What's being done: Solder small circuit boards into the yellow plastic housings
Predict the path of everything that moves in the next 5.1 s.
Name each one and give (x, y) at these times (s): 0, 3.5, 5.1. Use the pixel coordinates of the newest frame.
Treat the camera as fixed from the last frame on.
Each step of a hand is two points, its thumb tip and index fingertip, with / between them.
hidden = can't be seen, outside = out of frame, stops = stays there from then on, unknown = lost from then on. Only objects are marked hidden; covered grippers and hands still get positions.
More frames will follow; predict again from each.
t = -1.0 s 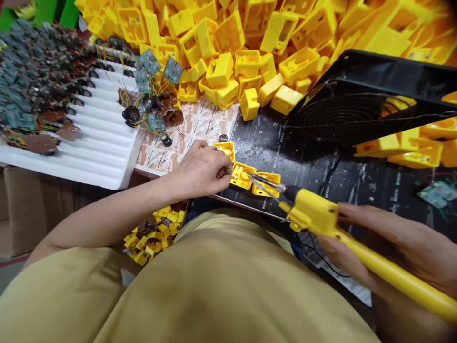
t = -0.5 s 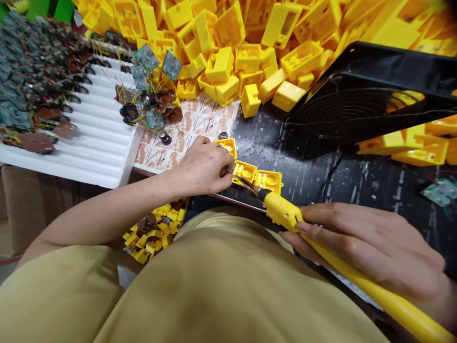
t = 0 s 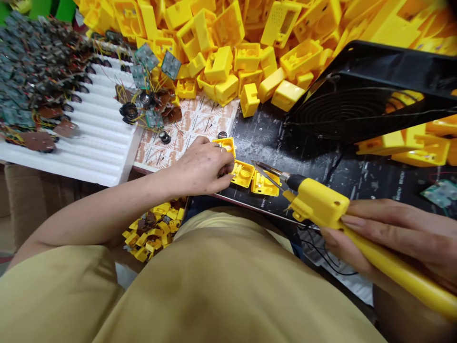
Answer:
yellow soldering gun: (321, 205) hidden (309, 161)
yellow plastic housing: (242, 174) (229, 172) (229, 172)
yellow plastic housing: (266, 183) hidden (247, 173)
small wired circuit board: hidden (156, 119) (212, 166)
left hand: (228, 174)/(223, 175) (159, 129)/(156, 125) (230, 152)/(229, 154)

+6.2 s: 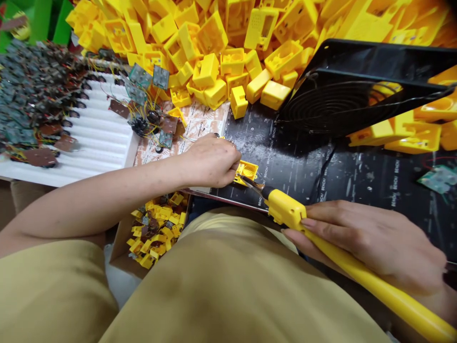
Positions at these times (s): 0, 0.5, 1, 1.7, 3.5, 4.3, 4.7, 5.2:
yellow soldering gun: (289, 210) (301, 201) (313, 191) (304, 203) (324, 170) (210, 141) (316, 130) (325, 144)
yellow plastic housing: (218, 152) (218, 152) (218, 152) (218, 152) (218, 152) (224, 157) (227, 159) hidden
left hand: (230, 169)/(225, 171) (230, 168)/(224, 170) (235, 168)/(233, 163) (234, 166)/(230, 168) (169, 114)/(173, 118) (155, 129)/(161, 136) (228, 197)/(240, 147) (168, 192)/(173, 182)

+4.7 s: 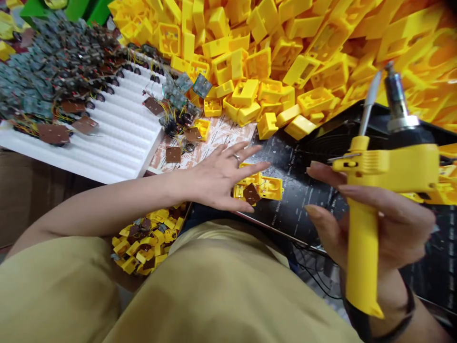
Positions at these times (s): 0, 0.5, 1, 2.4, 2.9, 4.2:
yellow soldering gun: (382, 173) (366, 183) (357, 188) (334, 191) (292, 171) (298, 179)
yellow plastic housing: hidden hidden (265, 174) (267, 179) (263, 183) (257, 195)
yellow plastic housing: hidden hidden hidden (294, 196) hidden (279, 205)
left hand: (251, 211)/(269, 166) (194, 195)/(196, 186) (261, 195)/(275, 178) (266, 177)/(279, 166) (236, 196)/(234, 188) (233, 180)/(216, 165)

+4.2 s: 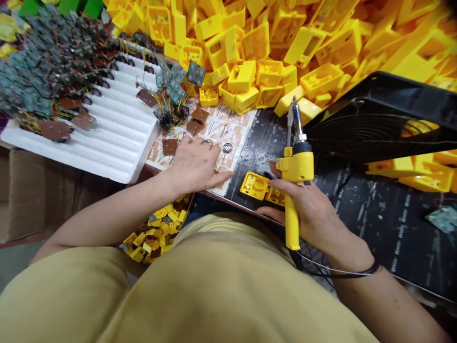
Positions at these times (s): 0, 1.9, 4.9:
yellow soldering gun: (297, 168) (309, 225) hidden
left hand: (230, 172)/(213, 157) (231, 183)/(229, 186) (236, 178)/(232, 180)
right hand: (262, 208)/(267, 184) (313, 241)/(323, 236) unknown

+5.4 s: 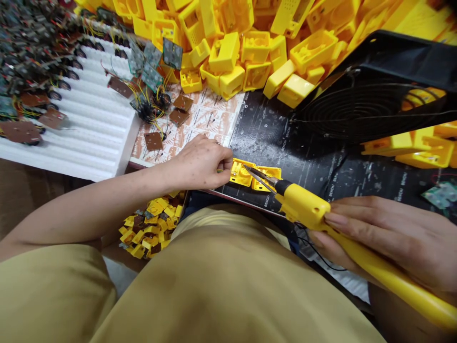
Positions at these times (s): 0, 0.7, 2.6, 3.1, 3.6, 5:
yellow soldering gun: (306, 207) (293, 201) (312, 197) (383, 185) (313, 164) (283, 160)
yellow plastic housing: (267, 178) (267, 178) (267, 178) (267, 178) (264, 181) (253, 181)
left hand: (224, 170)/(222, 173) (231, 164)/(228, 165) (230, 164)/(225, 165) (232, 155)/(232, 143) (170, 151)/(184, 141) (193, 162)/(194, 152)
right hand: (309, 223)/(318, 219) (299, 218)/(303, 222) (322, 221)/(324, 218) (345, 236)/(377, 192) (278, 199)/(276, 187) (258, 195)/(256, 174)

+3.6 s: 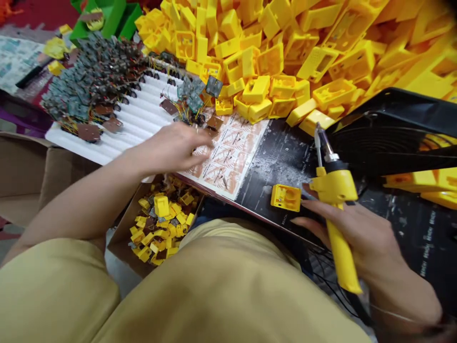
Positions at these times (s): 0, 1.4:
yellow soldering gun: (334, 188) (305, 181)
yellow plastic housing: (286, 197) (275, 196)
left hand: (203, 160)/(213, 153) (219, 172)/(220, 163)
right hand: (297, 217)/(297, 205) (276, 211)/(279, 190)

